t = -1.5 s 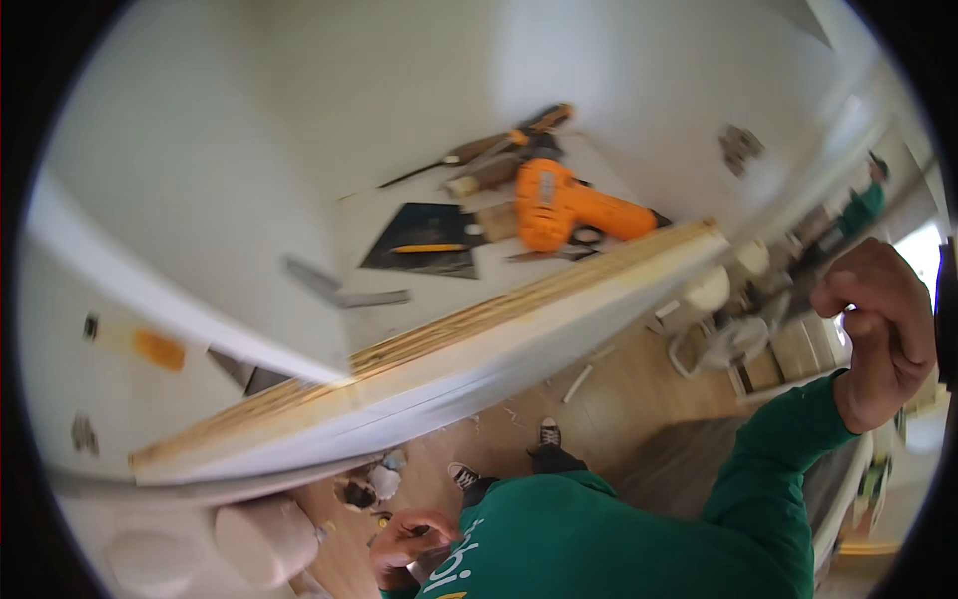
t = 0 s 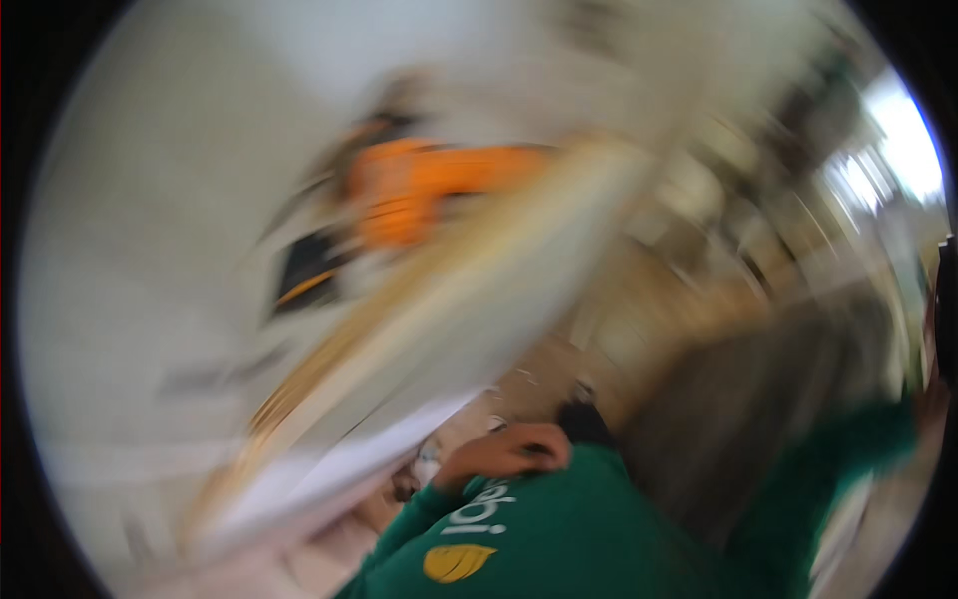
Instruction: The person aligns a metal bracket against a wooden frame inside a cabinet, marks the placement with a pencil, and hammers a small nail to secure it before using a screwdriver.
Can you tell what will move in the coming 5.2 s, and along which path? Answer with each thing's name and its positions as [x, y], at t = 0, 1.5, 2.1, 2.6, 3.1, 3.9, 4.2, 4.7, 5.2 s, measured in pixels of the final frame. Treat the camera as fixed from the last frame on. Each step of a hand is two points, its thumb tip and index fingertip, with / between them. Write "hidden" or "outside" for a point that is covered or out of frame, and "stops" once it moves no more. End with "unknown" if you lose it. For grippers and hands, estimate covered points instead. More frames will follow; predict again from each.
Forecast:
left hand: [556, 465]/[559, 465] [792, 311]/[789, 310] [806, 180]/[804, 182] [810, 196]/[810, 196] [854, 220]/[852, 219] [892, 338]/[891, 338] [897, 372]/[897, 373] [900, 409]/[900, 410] [904, 393]/[903, 390]

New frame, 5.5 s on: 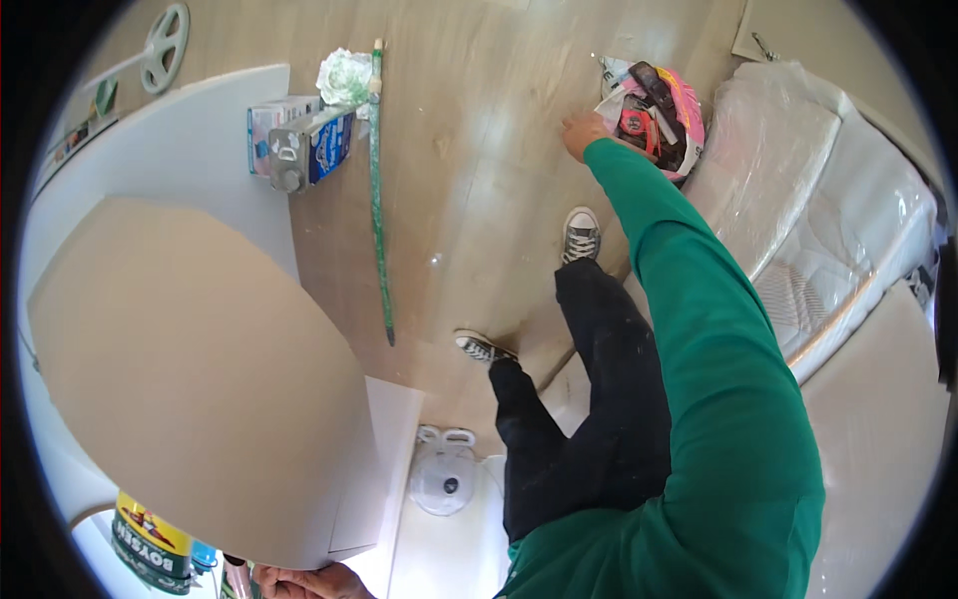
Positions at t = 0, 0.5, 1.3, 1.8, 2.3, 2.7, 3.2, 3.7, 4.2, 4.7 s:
claw hammer with wooden handle: [629, 147] [670, 139] [654, 254] [523, 441] [463, 507] [439, 531] [483, 595] outside outside outside
left hand: [278, 572]/[271, 563] [280, 561]/[277, 553] [360, 535]/[347, 549] [456, 510]/[455, 503] outside outside outside outside outside outside
right hand: [569, 138]/[564, 129] [686, 177]/[682, 172] [685, 267]/[681, 268] [622, 397]/[630, 372] [420, 462]/[426, 451] [436, 524]/[430, 520] [488, 586]/[486, 582] outside outside outside/[559, 598]

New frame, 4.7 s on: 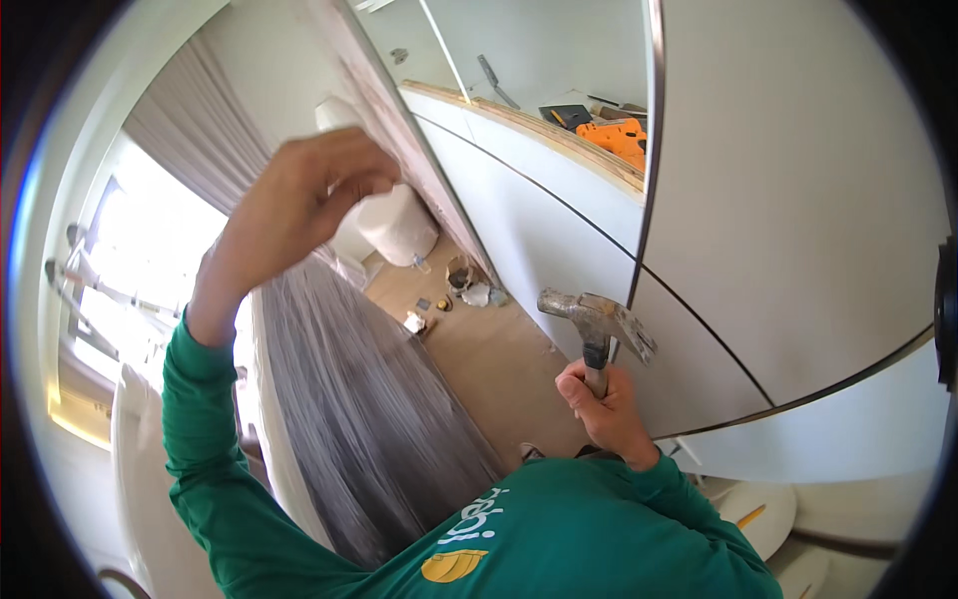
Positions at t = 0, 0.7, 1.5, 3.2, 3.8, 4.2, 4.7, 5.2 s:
claw hammer with wooden handle: [596, 359] [504, 258] [463, 216] [461, 193] [465, 191] [466, 190] [466, 186] [481, 142]
left hand: [377, 181]/[385, 177] [474, 66]/[475, 67] [483, 84]/[482, 84] stops
right hand: [562, 382]/[563, 389] [483, 264]/[488, 263] [441, 216]/[441, 220] [448, 208]/[458, 198] [452, 207]/[462, 196] [452, 206]/[461, 197] [452, 203]/[462, 191] [458, 157]/[473, 153]

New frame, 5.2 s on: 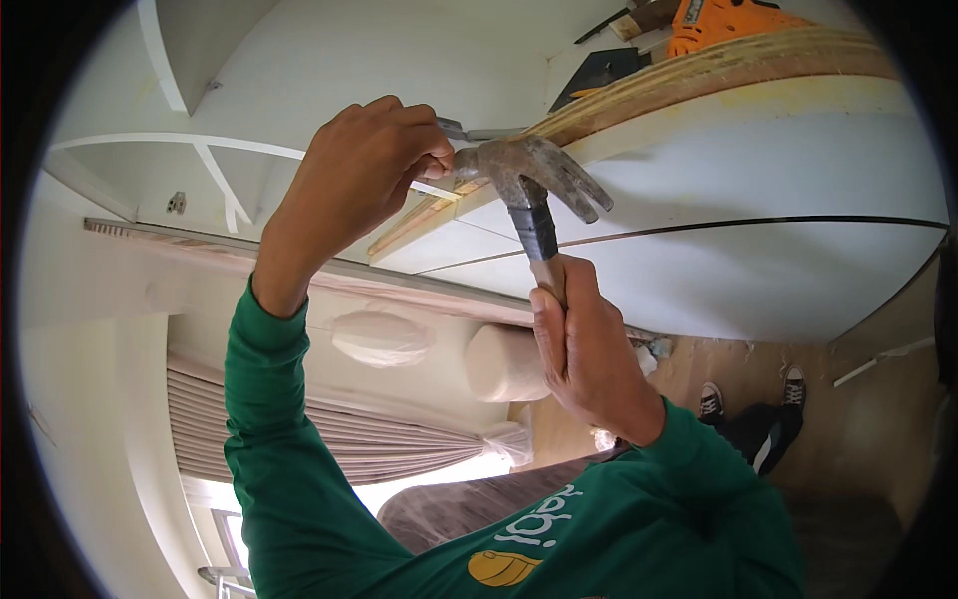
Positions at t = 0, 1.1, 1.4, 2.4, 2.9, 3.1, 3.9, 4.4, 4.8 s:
claw hammer with wooden handle: [540, 244] [567, 251] [585, 264] [509, 233] [518, 236] [544, 234] [605, 288] [603, 287] [631, 299]
left hand: [427, 157]/[428, 157] [426, 158]/[428, 160] [416, 161]/[425, 153] [425, 171]/[420, 165] [421, 174]/[416, 168] [415, 165]/[423, 154] [418, 165]/[428, 165] [407, 181]/[430, 176] [417, 175]/[428, 171]
right hand: [532, 303]/[547, 273] [549, 310]/[565, 287] [564, 327]/[582, 293] [519, 299]/[543, 202] [521, 314]/[548, 206] [542, 312]/[571, 205] [594, 366]/[623, 257] [592, 369]/[618, 261] [614, 375]/[635, 275]

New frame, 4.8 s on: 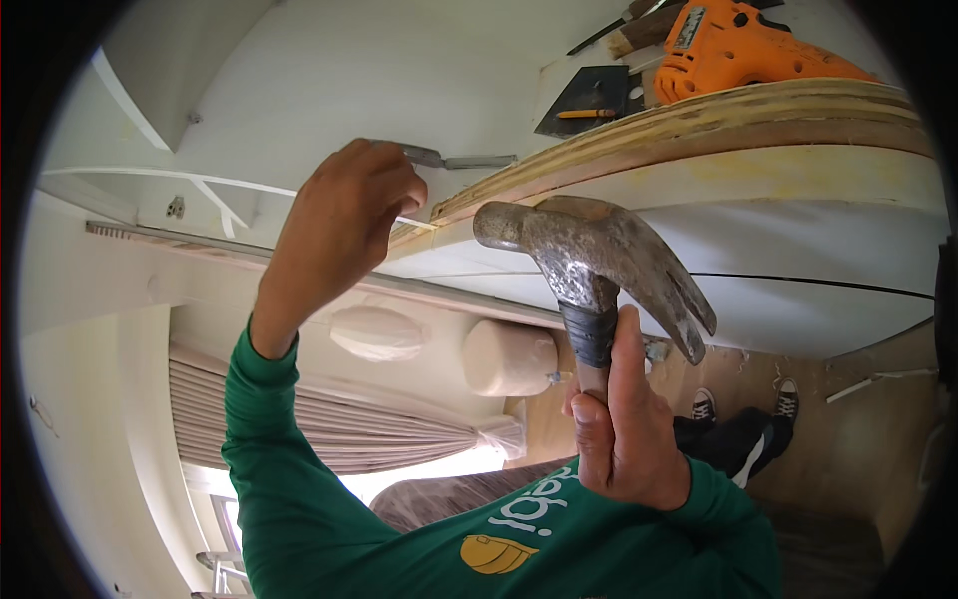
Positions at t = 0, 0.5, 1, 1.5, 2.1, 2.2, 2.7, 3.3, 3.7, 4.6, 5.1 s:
claw hammer with wooden handle: [591, 347] [584, 364] [544, 412] [538, 432] hidden hidden [640, 17] [663, 5] [599, 10] stops
left hand: [395, 202]/[405, 200] [378, 232]/[398, 220] [307, 265]/[316, 260] [272, 245]/[275, 235] [474, 44]/[484, 42] [501, 63]/[513, 64] [550, 66]/[560, 60] [290, 192]/[275, 170] [289, 210]/[260, 188] [265, 216]/[241, 191] [308, 209]/[292, 181]
right hand: [576, 411]/[600, 320] [584, 433]/[580, 356] [582, 464]/[542, 396] [588, 480]/[543, 412] unknown

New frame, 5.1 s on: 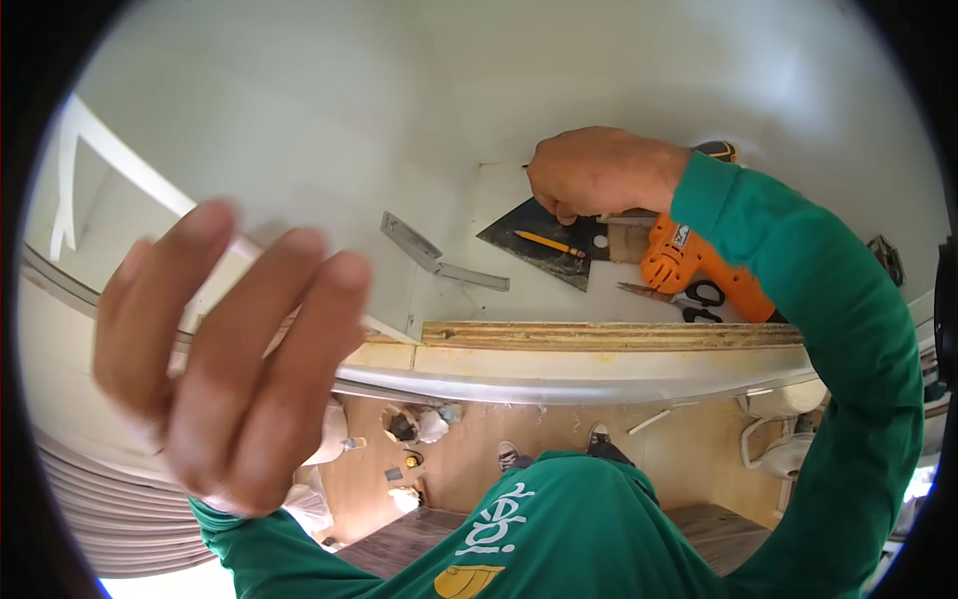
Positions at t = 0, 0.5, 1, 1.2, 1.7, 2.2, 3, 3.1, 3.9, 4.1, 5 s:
orange and black screwdriver: [709, 151] [709, 151] [709, 151] [709, 151] [709, 151] [709, 151] hidden hidden [672, 157] [676, 158] [671, 493]
folding metal bracket: [439, 267] [438, 254] [431, 239] [410, 264] [396, 300] [401, 294] [425, 237] stops
left hand: [321, 323]/[313, 263] [384, 286]/[419, 242] [386, 334]/[438, 274] [386, 335]/[431, 279] [382, 327]/[416, 286] [399, 328]/[420, 295] [312, 448]/[329, 475] [292, 463]/[306, 478] [255, 460]/[251, 452] [261, 454]/[254, 442] [443, 415]/[457, 412]
right hand: [568, 214]/[567, 208] [526, 161]/[538, 157] [522, 281]/[510, 266] [463, 304]/[457, 281] [444, 312]/[436, 305] [444, 299]/[433, 294] [677, 199]/[667, 193] [648, 216]/[640, 209] [688, 133]/[693, 140] [693, 137]/[693, 143] [705, 478]/[721, 455]

